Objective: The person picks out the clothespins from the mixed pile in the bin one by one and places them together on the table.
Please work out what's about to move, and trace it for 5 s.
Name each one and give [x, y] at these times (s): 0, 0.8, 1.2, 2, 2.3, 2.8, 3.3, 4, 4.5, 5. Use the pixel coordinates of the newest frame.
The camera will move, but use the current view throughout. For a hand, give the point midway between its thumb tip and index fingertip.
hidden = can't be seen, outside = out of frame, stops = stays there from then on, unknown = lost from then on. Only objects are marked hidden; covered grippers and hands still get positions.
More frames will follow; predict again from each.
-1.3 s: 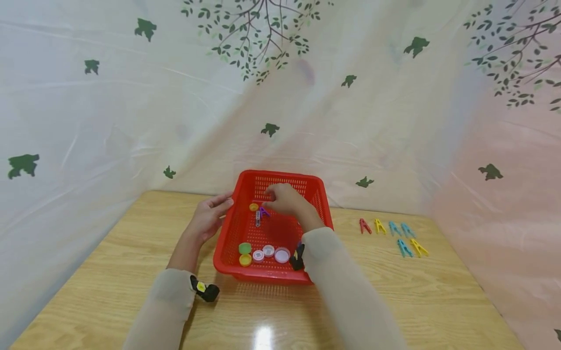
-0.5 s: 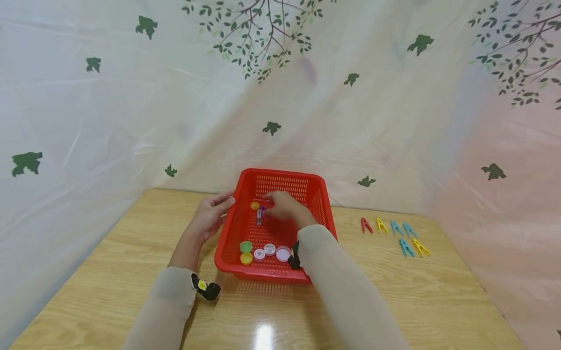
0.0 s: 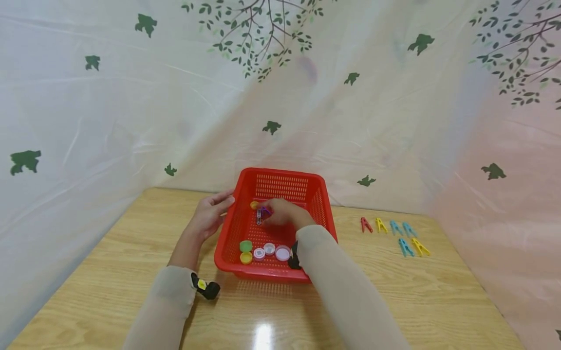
right hand: [259, 217] [262, 221] [265, 221] [264, 222] [264, 221] [267, 220] [265, 220] [265, 225] stops

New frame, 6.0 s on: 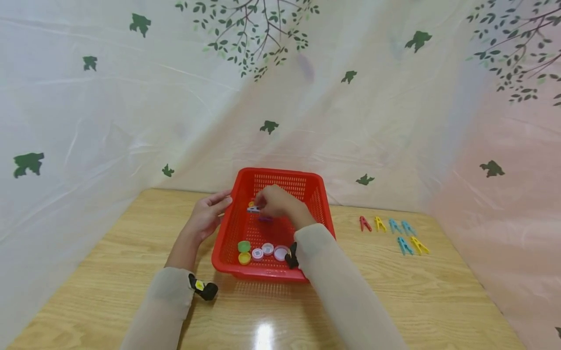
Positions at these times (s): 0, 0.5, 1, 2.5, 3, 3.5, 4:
gray clothespin: [254, 208] [255, 197] [259, 190] [304, 181] [322, 185] [343, 198] [358, 208]
right hand: [256, 211] [259, 200] [263, 192] [306, 186] [326, 190] [345, 202] [360, 213]

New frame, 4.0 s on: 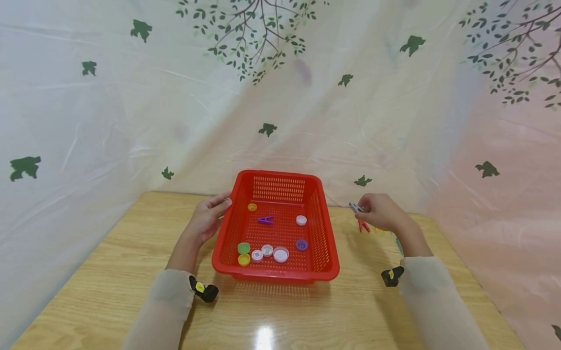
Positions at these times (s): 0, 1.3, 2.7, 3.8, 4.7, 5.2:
gray clothespin: [356, 209] [379, 234] [383, 244] stops
right hand: [358, 214] [379, 239] [383, 247] [385, 246] [374, 227] [361, 214]

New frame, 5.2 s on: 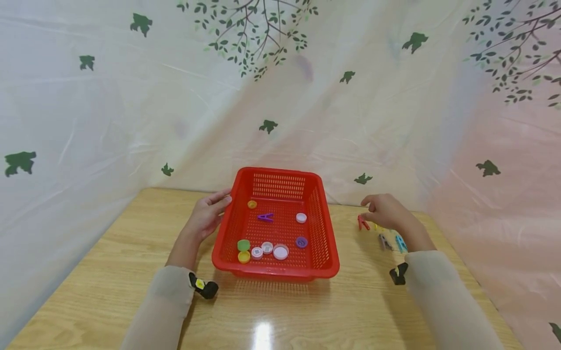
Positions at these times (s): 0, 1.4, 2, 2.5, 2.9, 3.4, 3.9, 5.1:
right hand: [361, 212] [317, 188] [292, 187] [274, 195] [269, 201] [268, 208] [267, 215] [265, 222]

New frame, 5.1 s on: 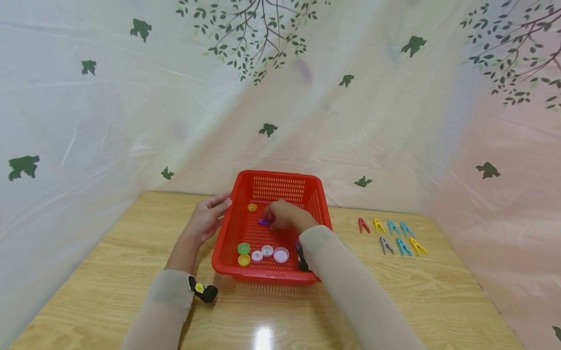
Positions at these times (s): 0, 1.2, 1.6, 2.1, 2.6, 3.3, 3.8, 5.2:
purple clothespin: [265, 223] [265, 227] [266, 228] [266, 227] [263, 223] [261, 215] [259, 210] [272, 183]
right hand: [266, 225] [265, 231] [265, 232] [266, 230] [264, 226] [261, 219] [261, 214] [274, 188]

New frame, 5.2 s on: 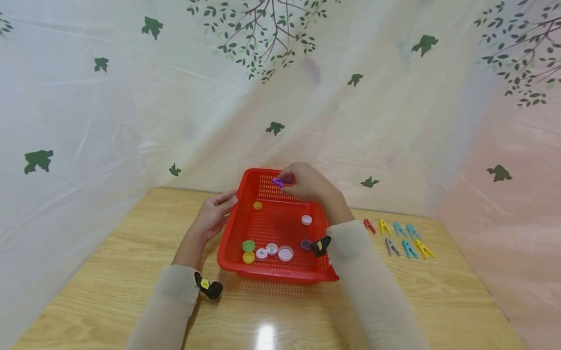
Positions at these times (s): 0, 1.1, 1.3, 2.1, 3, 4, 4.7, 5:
purple clothespin: [278, 182] [318, 181] [327, 184] [354, 203] [365, 229] [371, 245] stops
right hand: [281, 186] [319, 186] [328, 190] [353, 209] [367, 237] [369, 251] stops

